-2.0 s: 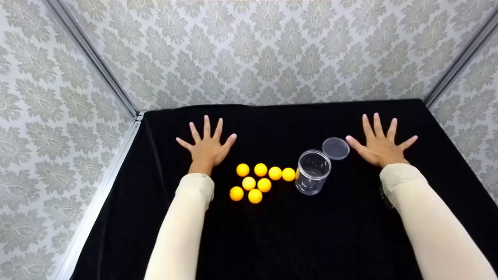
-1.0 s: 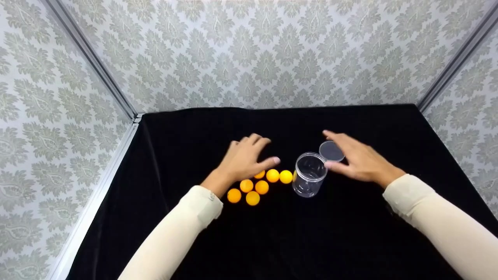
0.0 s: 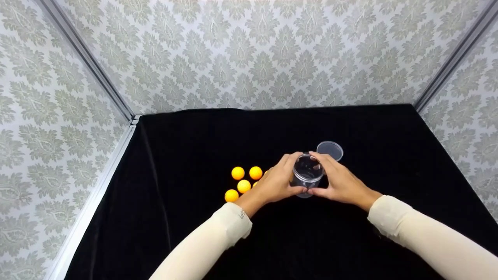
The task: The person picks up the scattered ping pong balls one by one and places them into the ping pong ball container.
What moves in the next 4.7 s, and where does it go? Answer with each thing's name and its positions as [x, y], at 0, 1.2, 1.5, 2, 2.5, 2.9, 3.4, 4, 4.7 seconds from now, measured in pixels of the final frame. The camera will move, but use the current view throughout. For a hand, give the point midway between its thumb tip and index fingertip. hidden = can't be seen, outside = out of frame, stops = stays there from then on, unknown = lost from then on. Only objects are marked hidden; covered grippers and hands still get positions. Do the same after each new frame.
clear plastic jar: [307, 175] [305, 198] stops
left hand: [299, 169] [299, 193] [297, 196] [294, 196] [265, 192] [249, 199] [247, 202] [247, 198] [252, 197]
right hand: [304, 171] [302, 193] [301, 196] stops

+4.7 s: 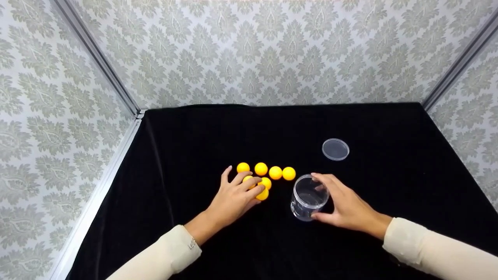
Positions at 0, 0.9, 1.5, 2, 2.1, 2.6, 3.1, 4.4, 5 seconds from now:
orange ping pong ball: [261, 193] [289, 187] [311, 187] [307, 196] stops
left hand: [258, 193] [285, 186] [307, 185] [307, 186] [307, 186] [305, 186] [299, 185] [248, 174] [240, 193]

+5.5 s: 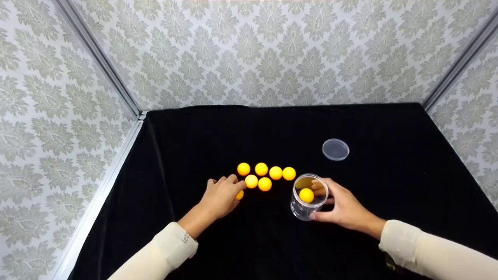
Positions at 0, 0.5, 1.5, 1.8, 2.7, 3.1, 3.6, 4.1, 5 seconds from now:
darker orange ping pong ball: [237, 194] [237, 194] [256, 194] [264, 191] [279, 180] [295, 179] [306, 182] [305, 187] [301, 209]
left hand: [237, 193] [237, 194] [255, 192] [261, 190] [279, 179] [294, 179] [305, 182] [305, 185] [290, 165]

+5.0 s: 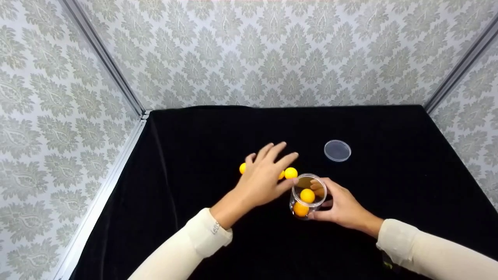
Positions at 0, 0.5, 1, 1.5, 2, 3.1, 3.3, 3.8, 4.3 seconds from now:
orange ping pong ball: [245, 169] [245, 169] [245, 169] [245, 169] [246, 169] [243, 166] [246, 164] [260, 164] [282, 168]
left hand: [292, 165] [264, 159] [246, 163] [243, 164] [243, 166] [241, 162] [243, 161] [257, 161] [280, 165]

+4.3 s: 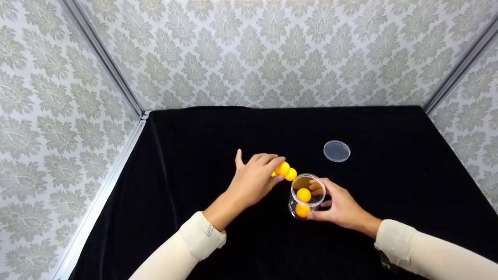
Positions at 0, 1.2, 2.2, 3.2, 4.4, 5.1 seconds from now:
orange ping pong ball: [282, 168] [308, 183] [296, 197] stops
left hand: [279, 166] [304, 180] [301, 177] [274, 166] [247, 173] [248, 178]

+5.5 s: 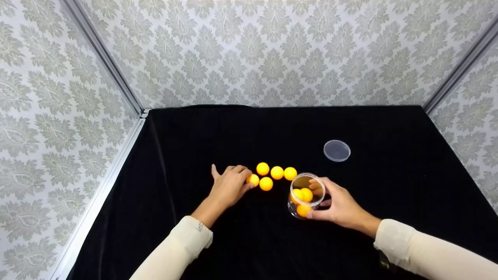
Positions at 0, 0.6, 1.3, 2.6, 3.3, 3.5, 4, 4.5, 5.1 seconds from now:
pale orange ping pong ball: [252, 180] [254, 177] [267, 174] [312, 186] [314, 187] [314, 188] [312, 197] stops
left hand: [248, 178] [250, 175] [264, 172] [305, 182] [309, 184] [309, 184] [303, 180] [293, 171] [275, 165]

